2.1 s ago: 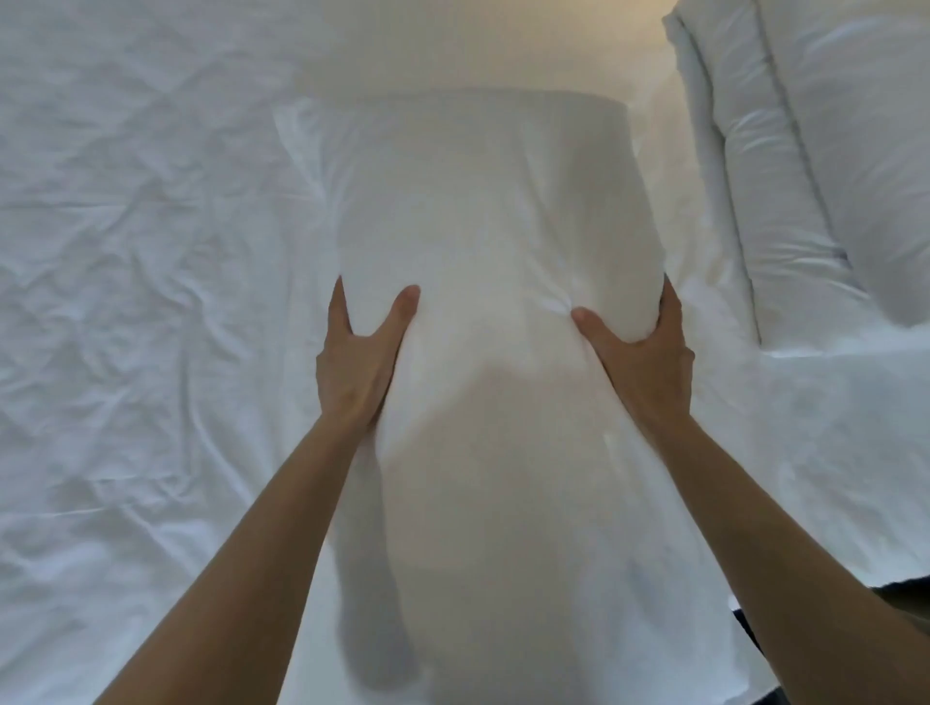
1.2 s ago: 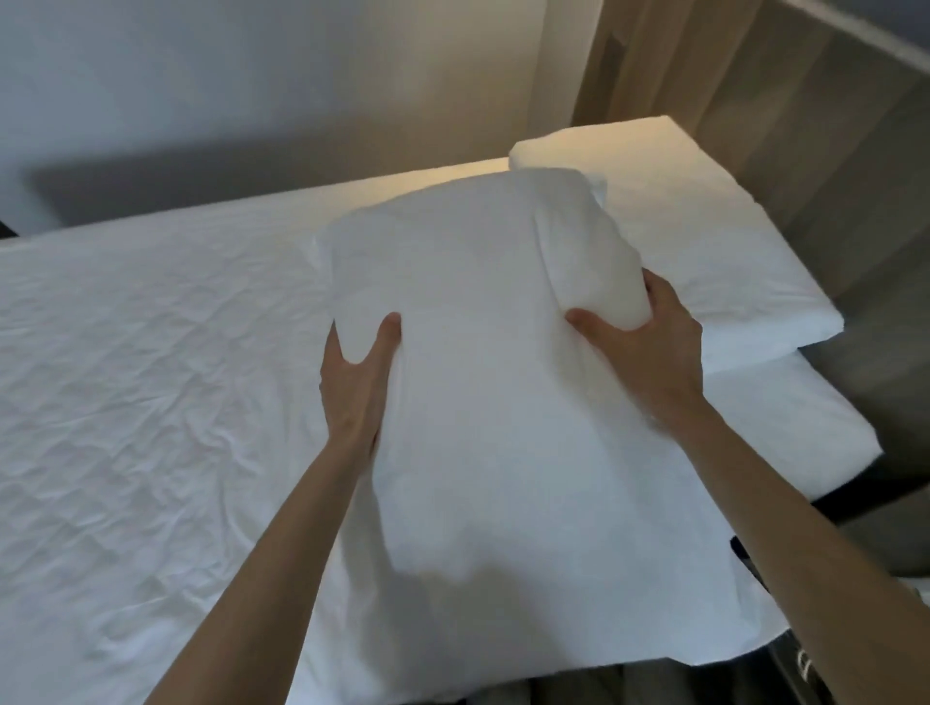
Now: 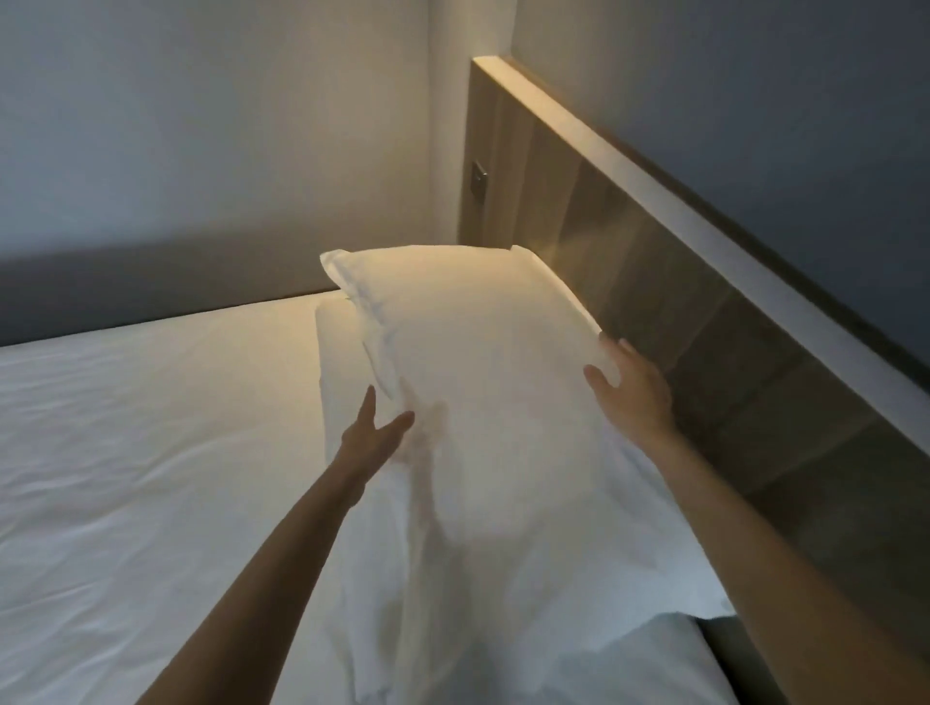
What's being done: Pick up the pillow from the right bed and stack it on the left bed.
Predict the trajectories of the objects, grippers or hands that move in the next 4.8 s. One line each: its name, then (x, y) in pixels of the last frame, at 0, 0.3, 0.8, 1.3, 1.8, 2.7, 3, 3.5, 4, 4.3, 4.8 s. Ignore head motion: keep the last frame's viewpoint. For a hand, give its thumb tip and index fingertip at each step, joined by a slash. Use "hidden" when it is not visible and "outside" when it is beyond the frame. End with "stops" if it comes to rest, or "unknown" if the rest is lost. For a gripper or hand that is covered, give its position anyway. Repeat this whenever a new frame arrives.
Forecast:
white pillow with gold logo: (509, 422) (509, 438) (475, 458) (470, 452) (487, 421) stops
left hand: (414, 406)/(372, 384) (454, 450)/(398, 454) (365, 434)/(362, 436) (376, 427)/(335, 413) (372, 348)/(354, 361) (336, 515)/(316, 497) (468, 409)/(448, 368) (491, 514)/(446, 459) (445, 617)/(434, 549) (431, 697)/(441, 605) outside
right hand: (584, 360)/(602, 335) (595, 442)/(632, 426) (542, 452)/(553, 411) (530, 426)/(589, 402) (525, 320)/(567, 302) (497, 452)/(509, 406) (520, 388)/(524, 344) (512, 482)/(536, 432) (531, 613)/(534, 545) outside/(588, 619) unknown

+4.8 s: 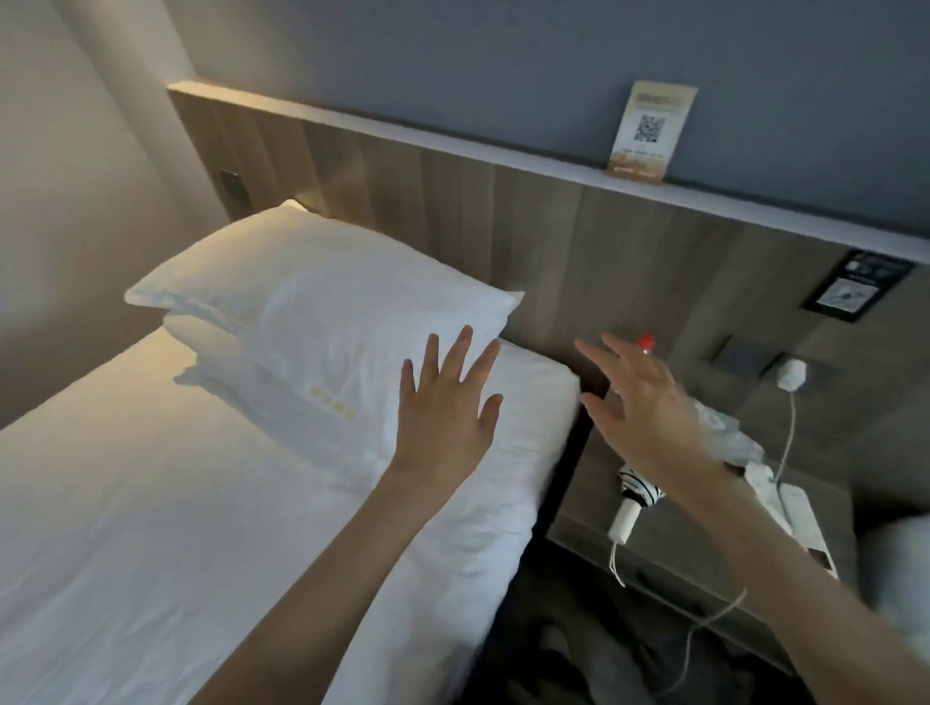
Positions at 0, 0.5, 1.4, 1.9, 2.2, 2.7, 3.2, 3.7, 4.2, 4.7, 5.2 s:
left hand: (498, 390)/(493, 331) (923, 677)/outside unknown
right hand: (585, 399)/(583, 345) outside unknown

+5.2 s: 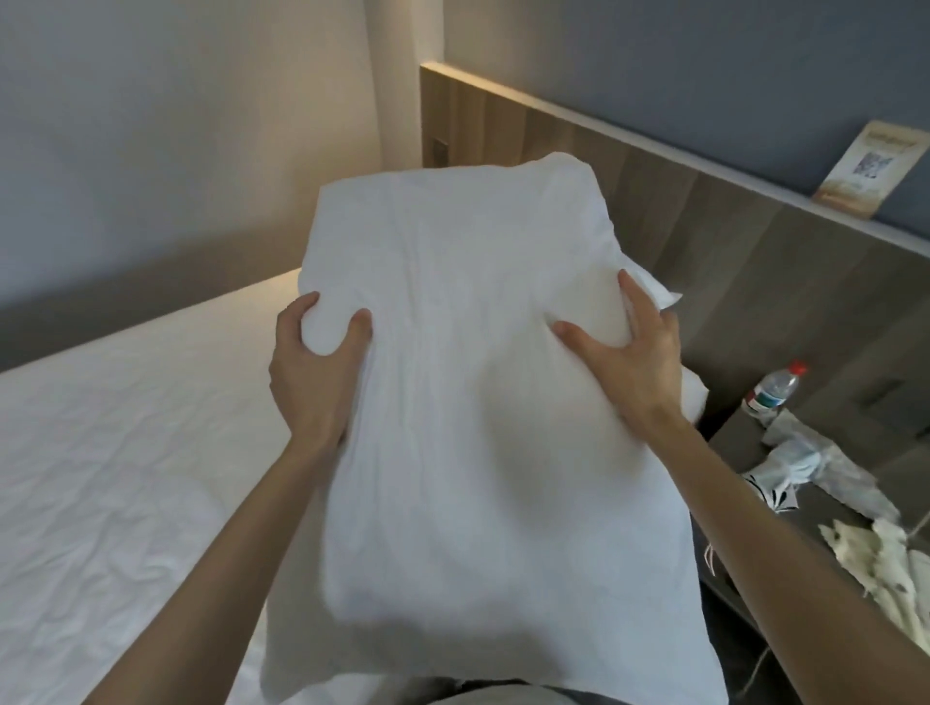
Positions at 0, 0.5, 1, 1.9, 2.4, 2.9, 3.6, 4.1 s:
plain white pillow: (487, 414) (563, 277) (582, 180) (565, 212) (554, 218) (540, 223) (540, 239) (540, 239)
left hand: (358, 310)/(317, 292) (477, 195)/(445, 189) (519, 124)/(482, 125) (504, 188)/(488, 198) (513, 180)/(497, 162) (513, 225)/(481, 221) (569, 271)/(521, 267) (560, 266)/(525, 257)
right hand: (561, 317)/(625, 268) (610, 194)/(633, 169) (603, 103)/(617, 84) (581, 187)/(577, 176) (568, 180)/(557, 170) (529, 219)/(528, 200) (580, 246)/(572, 228) (569, 248)/(559, 228)

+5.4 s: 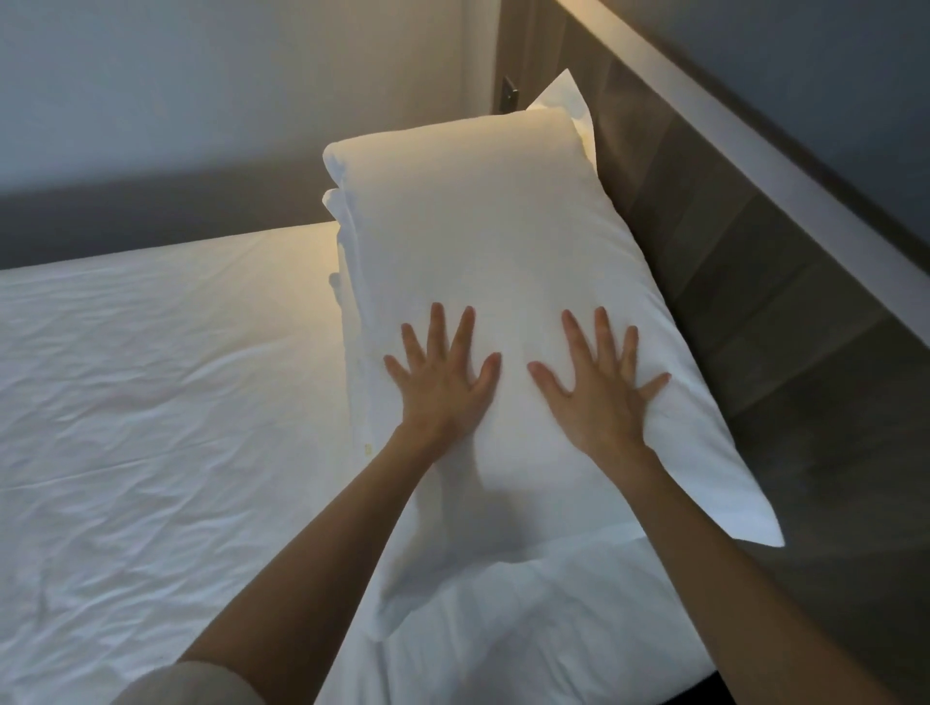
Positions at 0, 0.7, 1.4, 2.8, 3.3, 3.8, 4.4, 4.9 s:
left hand: (493, 352)/(465, 306) (422, 551)/(428, 461) unknown
right hand: (534, 364)/(572, 312) (582, 594)/(604, 510) unknown

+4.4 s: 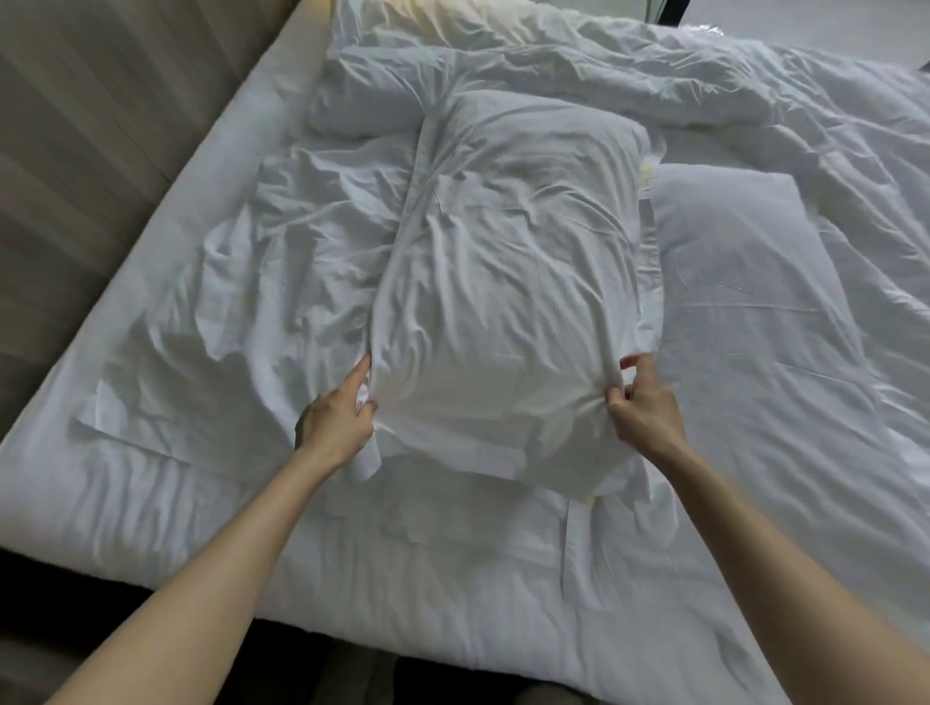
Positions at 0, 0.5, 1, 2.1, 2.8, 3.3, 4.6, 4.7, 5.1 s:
wrinkled white pillow with gold logo: (516, 283) (497, 418) (491, 422) (484, 468) outside outside hidden hidden hidden
left hand: (370, 397)/(367, 345) (330, 626)/(323, 553) (355, 454)/(332, 428) (377, 391)/(343, 393) outside unknown
right hand: (615, 388)/(620, 366) (610, 600)/(608, 574) (572, 461)/(610, 421) (549, 401)/(606, 373) (556, 632)/(590, 503) unknown

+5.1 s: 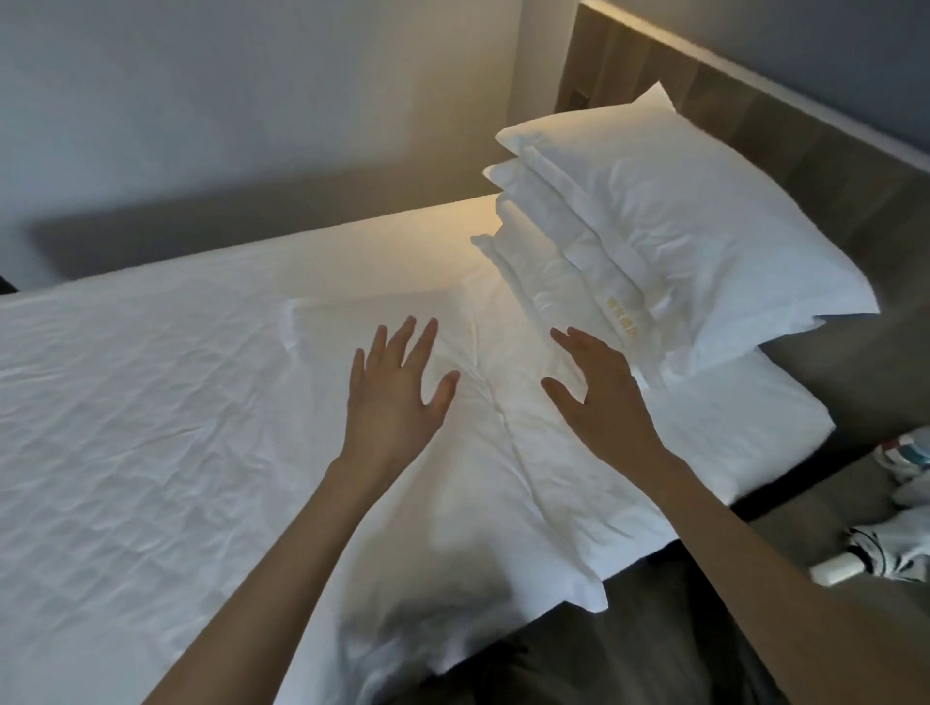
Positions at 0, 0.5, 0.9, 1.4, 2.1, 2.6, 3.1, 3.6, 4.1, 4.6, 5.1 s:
left hand: (451, 370)/(428, 318) (640, 611)/(655, 507) outside unknown
right hand: (545, 380)/(555, 330) (733, 697)/(804, 642) unknown

